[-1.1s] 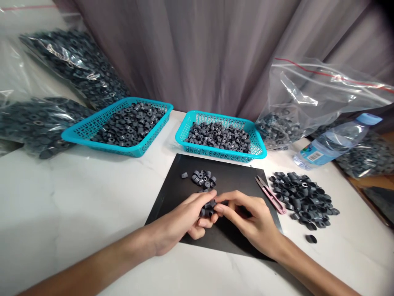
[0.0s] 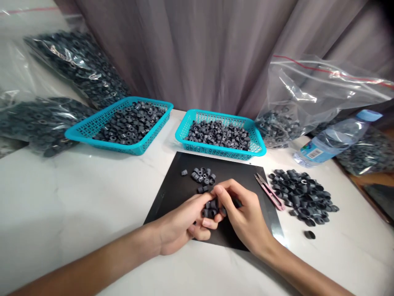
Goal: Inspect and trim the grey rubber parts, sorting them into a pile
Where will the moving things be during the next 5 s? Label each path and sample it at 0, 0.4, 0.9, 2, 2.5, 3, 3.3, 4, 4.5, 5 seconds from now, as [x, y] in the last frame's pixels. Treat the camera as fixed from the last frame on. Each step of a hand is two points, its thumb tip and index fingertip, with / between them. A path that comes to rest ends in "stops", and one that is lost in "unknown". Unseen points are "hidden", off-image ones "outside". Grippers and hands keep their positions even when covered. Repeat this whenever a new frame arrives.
handful of grey rubber parts: [210, 210] [209, 207] [199, 199] [198, 198] [184, 176] [190, 186] [194, 192] [204, 206] stops
grey rubber part: hidden [220, 199] [213, 194] [208, 194] hidden hidden hidden hidden hidden hidden
grey rubber part: hidden hidden hidden hidden [207, 189] [207, 189] [210, 190] [219, 192] [212, 202] [212, 205]
left hand: [218, 193]/[220, 207] [221, 191]/[219, 205] [213, 186]/[213, 198] [213, 183]/[215, 193] [196, 163]/[194, 173] [202, 169]/[199, 187] [212, 181]/[207, 202] [215, 192]/[218, 205] [215, 190]/[217, 201] [217, 188]/[219, 202]
right hand: [216, 189]/[213, 198] [220, 184]/[215, 191] [220, 191]/[212, 187] [216, 196]/[214, 182] [218, 190]/[210, 187] [217, 192]/[214, 191] [216, 188]/[213, 191] [221, 201]/[227, 199] [220, 208]/[216, 202] [216, 208]/[211, 203]

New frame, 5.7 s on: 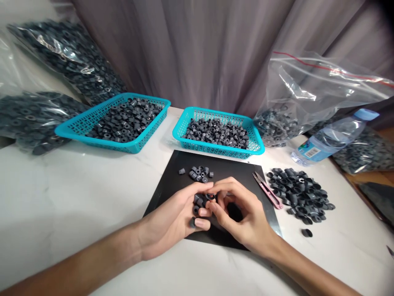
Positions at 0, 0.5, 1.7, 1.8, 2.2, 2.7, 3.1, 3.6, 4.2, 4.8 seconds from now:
handful of grey rubber parts: [198, 206] [200, 207] [195, 189] [190, 181] [185, 175] [186, 178] [197, 201] [197, 203] [190, 190] [189, 186]
left hand: [216, 184]/[221, 197] [217, 187]/[224, 200] [204, 177]/[210, 185] [197, 169]/[203, 175] [195, 161]/[200, 171] [197, 163]/[200, 176] [212, 181]/[211, 197] [212, 184]/[213, 195] [205, 175]/[205, 190] [199, 171]/[203, 185]
right hand: [215, 206]/[209, 196] [213, 204]/[210, 195] [222, 192]/[216, 174] [214, 198]/[206, 187] [211, 202]/[200, 193] [210, 202]/[200, 199] [220, 197]/[213, 187] [215, 203]/[207, 193] [217, 196]/[206, 188] [202, 213]/[192, 195]

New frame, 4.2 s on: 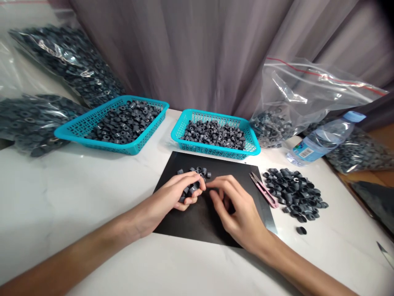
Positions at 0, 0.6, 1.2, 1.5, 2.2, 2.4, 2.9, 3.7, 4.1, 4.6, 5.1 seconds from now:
handful of grey rubber parts: [189, 191] [187, 187] [189, 187] [188, 186] [183, 178] [176, 172] [167, 164] [194, 190] [198, 200] [196, 197] [193, 194]
grey rubber part: hidden hidden hidden hidden hidden [203, 181] [201, 190] [209, 188] [210, 191] [213, 188] [210, 186]
left hand: [204, 176]/[203, 191] [198, 172]/[202, 185] [200, 172]/[203, 186] [201, 169]/[201, 184] [194, 167]/[194, 176] [186, 163]/[187, 167] [175, 158]/[177, 160] [203, 174]/[207, 185] [208, 180]/[212, 188] [214, 181]/[213, 189] [209, 176]/[208, 187]
right hand: [215, 196]/[204, 188] [200, 213]/[191, 196] [202, 211]/[195, 190] [208, 206]/[204, 202] [204, 205]/[197, 187] [205, 204]/[200, 186] [212, 198]/[204, 193] [215, 194]/[211, 190] [217, 196]/[213, 189] [217, 195]/[213, 185] [219, 194]/[215, 185]

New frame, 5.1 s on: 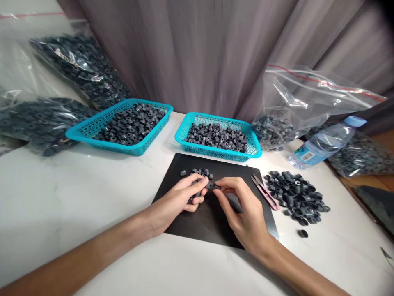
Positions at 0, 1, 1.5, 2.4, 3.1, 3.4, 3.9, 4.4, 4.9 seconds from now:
handful of grey rubber parts: [196, 194] [197, 192] [197, 190] [199, 194] [200, 198] [201, 199] [200, 198] [200, 199] [202, 202]
grey rubber part: [212, 186] [214, 184] [214, 185] [211, 189] [214, 192] [212, 196] [212, 193] [210, 198] [213, 197]
left hand: [211, 177]/[210, 187] [207, 178]/[211, 188] [209, 175]/[210, 185] [210, 180]/[214, 188] [213, 183]/[216, 192] [213, 183]/[217, 194] [214, 184]/[215, 189] [213, 185]/[215, 192] [214, 187]/[218, 192]
right hand: [220, 194]/[216, 185] [222, 191]/[218, 189] [222, 191]/[218, 189] [218, 194]/[217, 193] [221, 194]/[217, 191] [223, 193]/[217, 191] [223, 195]/[214, 179] [220, 196]/[213, 188] [219, 203]/[212, 190]

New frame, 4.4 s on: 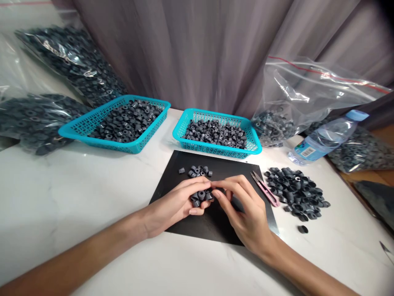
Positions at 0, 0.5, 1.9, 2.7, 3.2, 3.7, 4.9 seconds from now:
handful of grey rubber parts: [199, 197] [201, 200] [200, 198] [202, 203] [202, 200] [200, 194] [192, 188]
left hand: [212, 183]/[215, 190] [213, 185]/[217, 190] [217, 183]/[218, 192] [219, 188]/[222, 194] [218, 183]/[220, 191] [216, 180]/[217, 192] [206, 170]/[205, 182]
right hand: [219, 194]/[212, 186] [218, 201]/[212, 188] [219, 196]/[215, 190] stops

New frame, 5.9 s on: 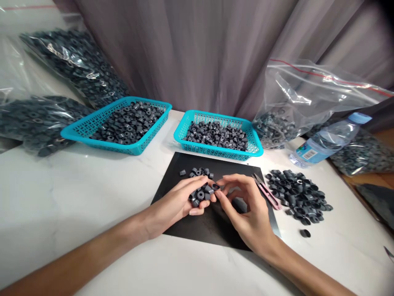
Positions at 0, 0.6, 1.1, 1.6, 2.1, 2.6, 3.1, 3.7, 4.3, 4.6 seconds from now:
handful of grey rubber parts: [201, 195] [201, 194] [202, 194] [188, 179] [166, 159] [192, 190] [199, 199] [198, 200] [195, 198] [186, 161]
left hand: [210, 177]/[216, 187] [210, 171]/[222, 189] [212, 176]/[217, 190] [201, 162]/[206, 173] [175, 153]/[167, 164] [211, 184]/[207, 203] [215, 183]/[214, 202] [215, 181]/[210, 202] [214, 181]/[214, 197] [203, 144]/[207, 159]
right hand: [222, 195]/[225, 180] [222, 198]/[218, 180] [220, 196]/[217, 177] [221, 190]/[214, 180] [218, 192]/[213, 186] [219, 196]/[220, 192] [218, 197]/[212, 187] [219, 195]/[218, 182] [217, 194]/[217, 181] [221, 185]/[218, 179]

